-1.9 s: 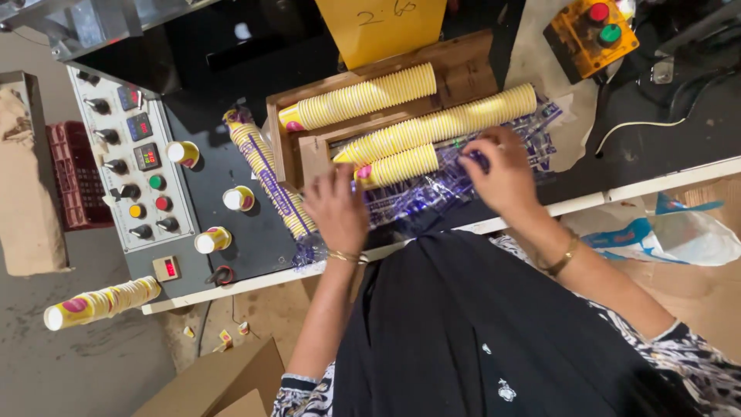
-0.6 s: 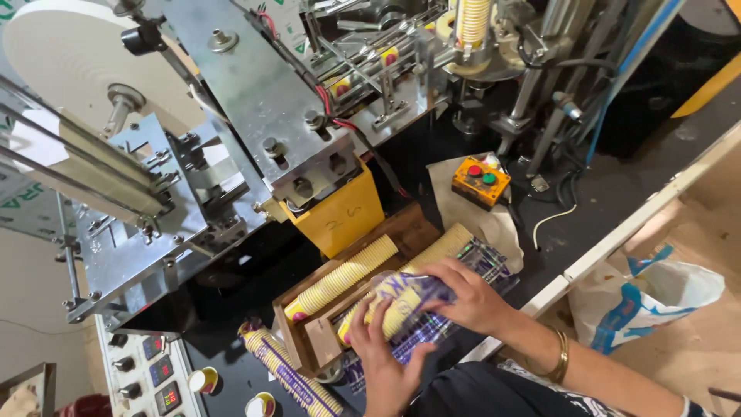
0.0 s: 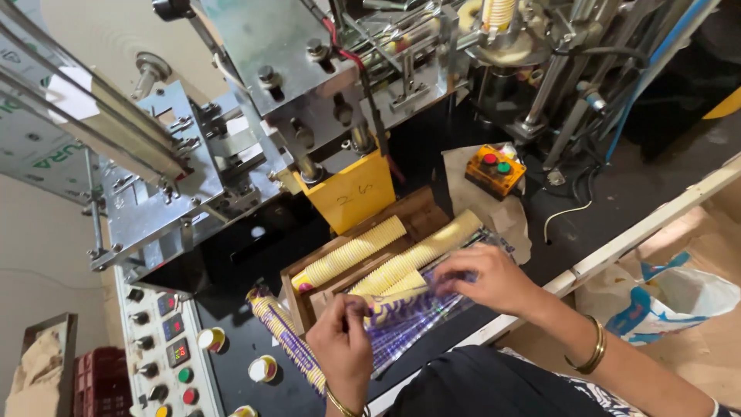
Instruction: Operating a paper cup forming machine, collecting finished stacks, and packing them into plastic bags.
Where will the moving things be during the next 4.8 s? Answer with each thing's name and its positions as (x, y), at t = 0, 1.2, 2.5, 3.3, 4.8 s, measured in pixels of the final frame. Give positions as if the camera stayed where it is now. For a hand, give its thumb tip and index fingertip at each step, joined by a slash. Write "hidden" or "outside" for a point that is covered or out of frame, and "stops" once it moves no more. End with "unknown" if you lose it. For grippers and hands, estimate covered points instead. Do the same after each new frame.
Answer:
clear plastic sleeve with purple print: (405, 303) (431, 275) (433, 342) (398, 400) (422, 326)
left hand: (356, 306)/(362, 308) (322, 292)/(325, 293) (477, 349)/(465, 336) outside/(422, 411) (307, 296)/(295, 280)
right hand: (448, 287)/(439, 280) (528, 234)/(522, 246) (473, 340)/(441, 332) (443, 405)/(438, 389) (426, 224)/(421, 224)

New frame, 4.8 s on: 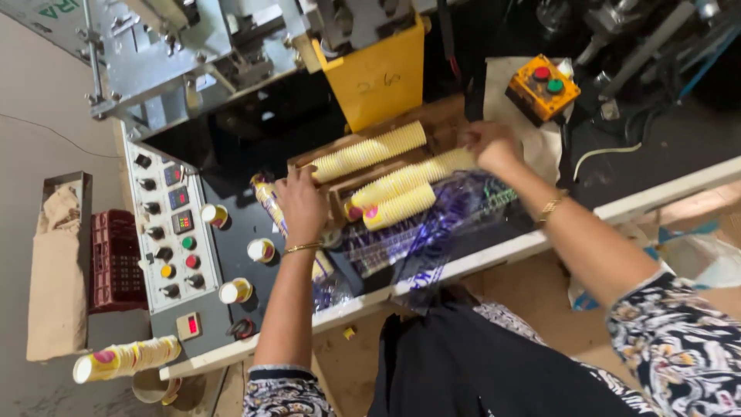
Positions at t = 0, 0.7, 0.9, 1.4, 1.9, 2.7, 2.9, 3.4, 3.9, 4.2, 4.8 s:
clear plastic sleeve with purple print: (438, 241) (443, 232) (486, 297) (482, 278) (404, 242) (517, 262) (530, 298) (548, 311) (555, 346) (532, 306) (513, 297)
stack of yellow paper cups: (368, 153) (378, 145) (382, 213) (368, 343) outside (568, 368) (574, 344) (617, 360) (626, 403) (581, 336) (548, 318)
left hand: (327, 188)/(316, 168) (324, 185)/(313, 155) (328, 183)/(318, 163) (330, 219)/(348, 183) (407, 285)/(422, 236) (497, 384)/(478, 381) (514, 408)/(495, 407) (592, 350)/(594, 346) (590, 370)/(626, 363) (545, 353)/(553, 333) (545, 338)/(552, 343)
right hand: (468, 135)/(462, 134) (460, 169)/(440, 150) (497, 248)/(504, 264) (505, 198)/(505, 193) (420, 235)/(430, 235) outside outside (613, 359)/(628, 359) (638, 361)/(640, 357) (632, 346)/(626, 336) (569, 378)/(565, 370)

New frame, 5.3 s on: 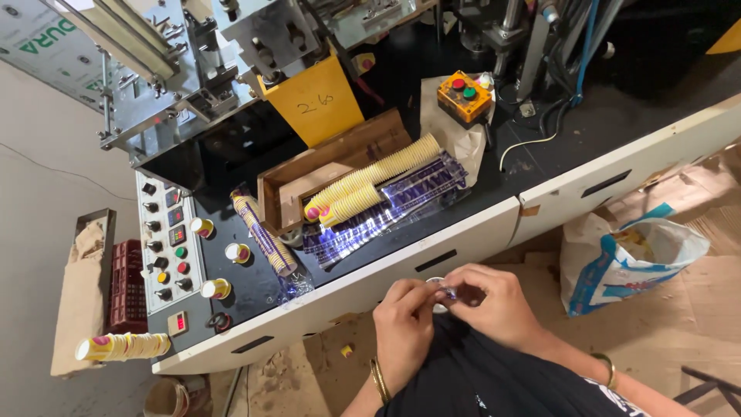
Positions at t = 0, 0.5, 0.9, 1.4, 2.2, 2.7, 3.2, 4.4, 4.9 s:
clear plastic sleeve with purple print: (441, 294) (439, 295) (436, 298) (429, 306) (356, 358) outside hidden hidden hidden
stack of yellow paper cups: (438, 293) (438, 295) (434, 299) (429, 310) (356, 358) outside hidden hidden hidden
long stack of yellow paper cups: (375, 176) (375, 176) (375, 176) (375, 176) (375, 176) (375, 176) (375, 176) (389, 189) (386, 185)
left hand: (434, 294)/(439, 285) (427, 299)/(427, 294) (429, 307)/(426, 301) (418, 300)/(419, 298) (368, 350)/(360, 335) outside (305, 253)/(303, 245) (301, 193)/(301, 169) (302, 189)/(300, 174)
right hand: (446, 303)/(446, 285) (448, 301)/(444, 290) (443, 306)/(442, 297) (434, 314)/(440, 303) (370, 352)/(360, 346) (418, 294)/(406, 284) (431, 211)/(432, 186) (413, 151)/(421, 126) (402, 155)/(410, 133)

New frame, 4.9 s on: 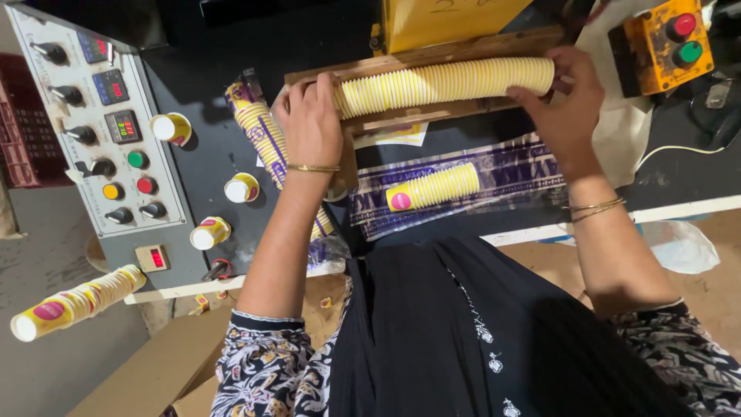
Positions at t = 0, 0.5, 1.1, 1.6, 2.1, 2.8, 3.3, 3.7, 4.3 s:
long stack of yellow paper cups: (438, 83) (435, 79) (440, 93) (472, 94) (483, 73) (453, 69) (453, 69) (453, 69) (443, 76)
short stack of yellow paper cups: (432, 188) (432, 188) (432, 188) (432, 188) (432, 188) (444, 181) (452, 176) (451, 186) (423, 184)
single yellow paper cup: hidden hidden hidden (399, 115) (424, 107) (471, 152) (720, 257) hidden hidden
left hand: (327, 104)/(328, 74) (335, 113)/(330, 75) (370, 121)/(363, 86) (378, 127)/(371, 92) (424, 127)/(420, 89) (468, 194)/(477, 129) (482, 213)/(491, 191) (492, 206)/(497, 183) (387, 114)/(383, 83)
right hand: (512, 90)/(550, 55) (517, 88)/(541, 53) (384, 135)/(376, 88) (417, 132)/(417, 93) (431, 124)/(428, 82) (481, 165)/(464, 136) (713, 258)/(722, 264) (708, 230)/(723, 226) (549, 71)/(556, 58)

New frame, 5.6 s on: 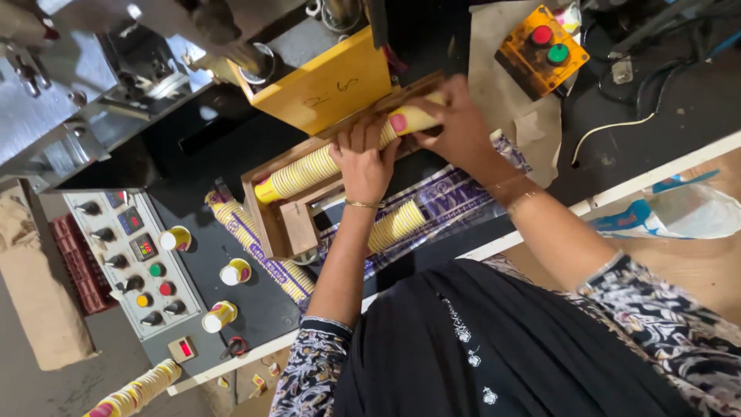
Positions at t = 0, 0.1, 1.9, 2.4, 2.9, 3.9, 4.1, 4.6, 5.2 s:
long stack of yellow paper cups: (318, 166) (317, 168) (301, 183) stops
small stack of yellow paper cups: (417, 115) (434, 117) hidden hidden hidden hidden hidden hidden hidden
long curved stack of yellow paper cups: hidden hidden hidden hidden outside (415, 198) stops
clear plastic sleeve with purple print: hidden hidden hidden hidden hidden (400, 231) (400, 231) (403, 231) (419, 278)
right hand: (418, 139)/(413, 102) (436, 139)/(434, 101) unknown

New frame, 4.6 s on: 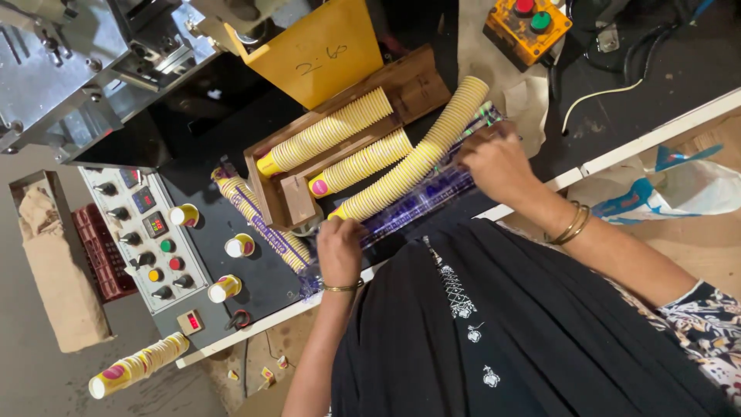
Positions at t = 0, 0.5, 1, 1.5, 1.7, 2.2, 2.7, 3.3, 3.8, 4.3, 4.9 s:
long stack of yellow paper cups: (325, 132) (325, 132) (306, 140) (327, 139) stops
clear plastic sleeve with purple print: (415, 203) (433, 229) (504, 247) (512, 222) (505, 201) (441, 209) (432, 234) (456, 220) (469, 219) (478, 229) (543, 248)
left hand: (364, 230)/(359, 233) (324, 169)/(313, 155) (376, 122)/(380, 91) (436, 242)/(432, 227) (365, 238)/(359, 228) (278, 216)/(300, 223) (282, 236)/(290, 235) (324, 255)/(330, 245) (323, 230)/(326, 229) (329, 227)/(309, 212) (555, 280)/(539, 274)
right hand: (470, 164)/(464, 163) (521, 178)/(517, 191) (561, 219)/(550, 211) (595, 180)/(603, 165) outside (698, 125)/(675, 132) (614, 187)/(606, 179) (612, 145)/(597, 151) (626, 185)/(610, 174) (612, 201)/(630, 212) (540, 254)/(563, 246)

